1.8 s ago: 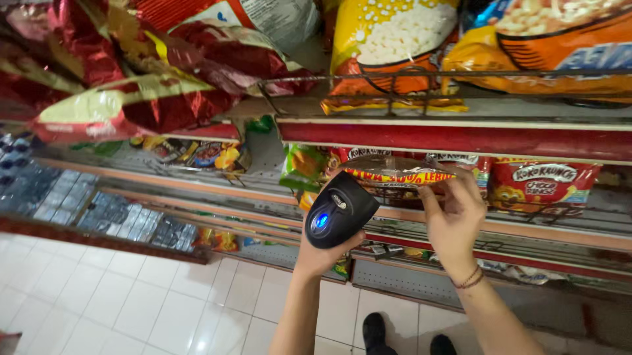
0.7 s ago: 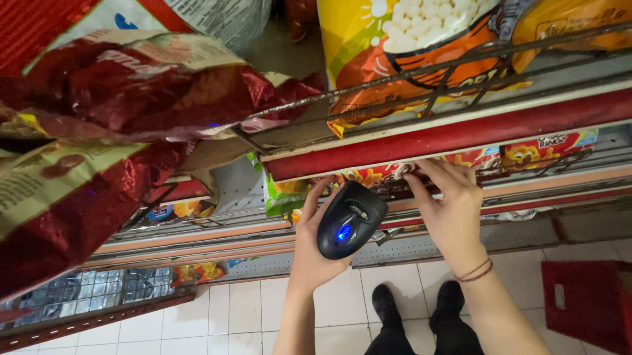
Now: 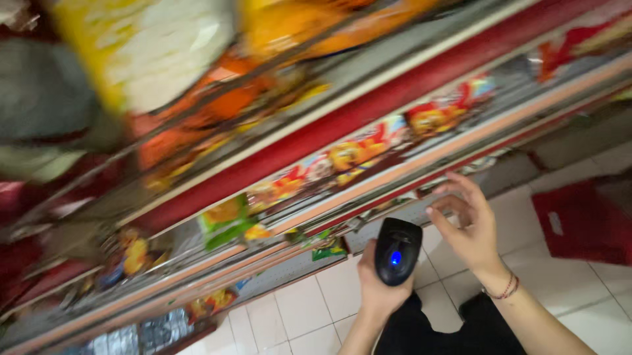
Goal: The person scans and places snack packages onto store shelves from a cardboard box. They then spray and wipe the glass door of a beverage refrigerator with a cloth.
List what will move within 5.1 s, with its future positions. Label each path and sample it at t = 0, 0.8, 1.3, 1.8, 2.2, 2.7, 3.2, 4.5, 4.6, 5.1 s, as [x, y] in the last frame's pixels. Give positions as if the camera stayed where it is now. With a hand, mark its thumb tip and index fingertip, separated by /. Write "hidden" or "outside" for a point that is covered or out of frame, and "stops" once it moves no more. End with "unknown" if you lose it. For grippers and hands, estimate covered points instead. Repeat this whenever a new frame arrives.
black barcode scanner: [397, 251] outside outside outside outside outside outside outside outside outside
left hand: [412, 262]/[394, 244] outside outside outside outside outside outside outside outside outside
right hand: [430, 212]/[447, 174] outside outside outside outside outside outside outside outside outside

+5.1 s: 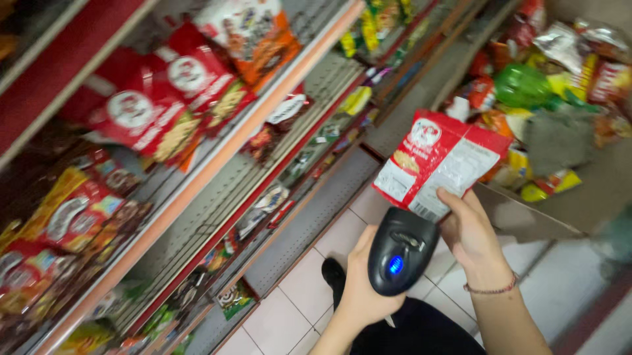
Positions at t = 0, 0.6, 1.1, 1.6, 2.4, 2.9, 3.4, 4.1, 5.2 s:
black barcode scanner: [402, 250] [296, 272] [155, 297] [120, 240] [117, 233] [139, 223] [218, 234] [476, 196] [492, 93]
red Kacang Garing peanut packet: [439, 166] [269, 198] [167, 218] [116, 163] [116, 177] [124, 179] [119, 174] stops
left hand: [405, 269]/[408, 238] [310, 293]/[301, 259] [176, 320]/[143, 254] [139, 251]/[109, 221] [131, 243]/[108, 215] [145, 242]/[120, 201] [238, 242]/[214, 223] [489, 217]/[484, 208] [494, 102]/[502, 103]
right hand: [442, 192]/[437, 166] [322, 219]/[298, 197] [215, 226]/[208, 194] [148, 164]/[136, 147] [145, 159]/[143, 142] [145, 168]/[149, 153] [254, 190]/[248, 175] [547, 211]/[550, 202] [549, 158]/[547, 159]

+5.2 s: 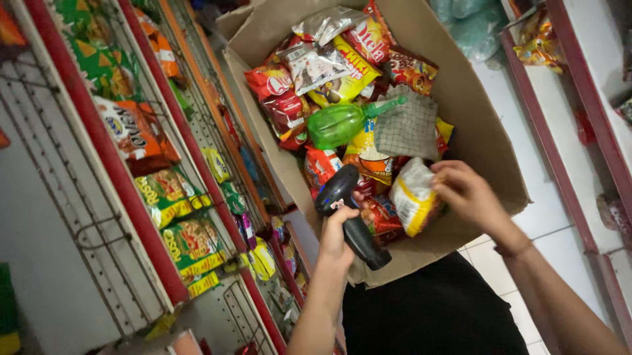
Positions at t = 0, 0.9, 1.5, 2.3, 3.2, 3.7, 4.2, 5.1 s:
black barcode scanner: [343, 199] [398, 194] [426, 194] [502, 242] outside outside outside outside
yellow Tic Tac snack bag: [416, 196] [459, 176] [588, 73] [510, 104] outside outside hidden hidden
left hand: [355, 210]/[355, 191] [410, 244]/[405, 171] [471, 233]/[441, 188] [539, 266]/[519, 244] outside outside outside outside
right hand: [435, 186]/[434, 187] [462, 228]/[453, 146] [539, 118]/[549, 62] [486, 125]/[482, 73] [399, 322]/[372, 265] outside outside unknown

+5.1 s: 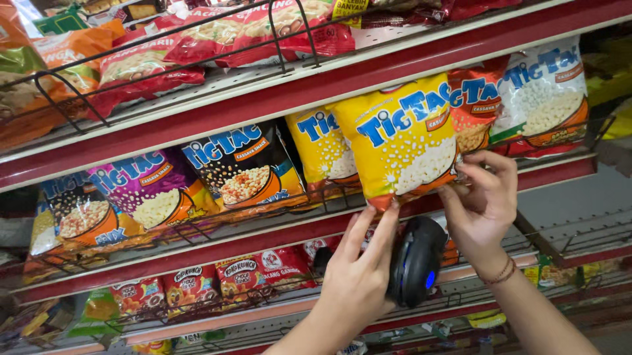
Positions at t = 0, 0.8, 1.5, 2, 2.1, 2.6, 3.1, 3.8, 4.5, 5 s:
black barcode scanner: [415, 261] [403, 210] [391, 216] [513, 334] outside outside outside outside stops
yellow Tic Tac snack bag: [400, 138] [391, 123] [394, 127] [388, 122] [388, 122] hidden hidden hidden hidden hidden
left hand: [388, 285]/[386, 224] [397, 242]/[387, 173] [371, 258]/[380, 184] outside/[518, 311] outside/[573, 347] outside outside outside outside outside
right hand: [442, 184]/[459, 164] [441, 164]/[432, 147] [449, 172]/[435, 158] [564, 297]/[568, 278] [606, 351]/[612, 328] outside outside outside outside outside

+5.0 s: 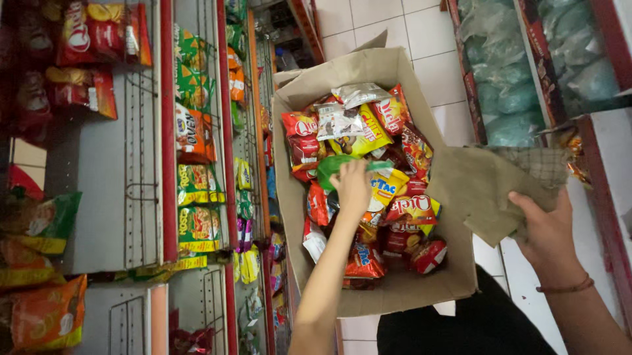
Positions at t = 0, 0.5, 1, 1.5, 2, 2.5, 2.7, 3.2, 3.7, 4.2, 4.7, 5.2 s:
checkered cloth: [533, 168] outside outside outside outside outside outside outside outside outside hidden hidden
olive cloth: [479, 190] [560, 108] outside outside outside outside outside outside outside outside outside outside
green spray bottle: [337, 171] [423, 156] [531, 36] outside outside outside outside outside outside outside outside outside
left hand: [369, 172]/[364, 162] [460, 150]/[419, 133] outside outside outside outside outside outside outside outside outside outside
right hand: [510, 195]/[528, 170] [606, 104]/[615, 75] outside outside outside outside outside outside outside outside outside outside

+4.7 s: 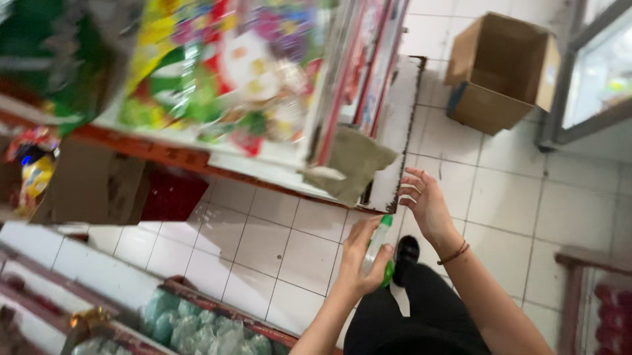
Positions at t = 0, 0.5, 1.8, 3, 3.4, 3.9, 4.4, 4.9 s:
green spray bottle: [382, 266] [540, 143] outside outside outside outside outside outside
left hand: [386, 246]/[383, 219] [550, 130]/[549, 102] outside unknown
right hand: [425, 175]/[407, 173] [631, 119]/[621, 112] outside outside outside outside outside outside

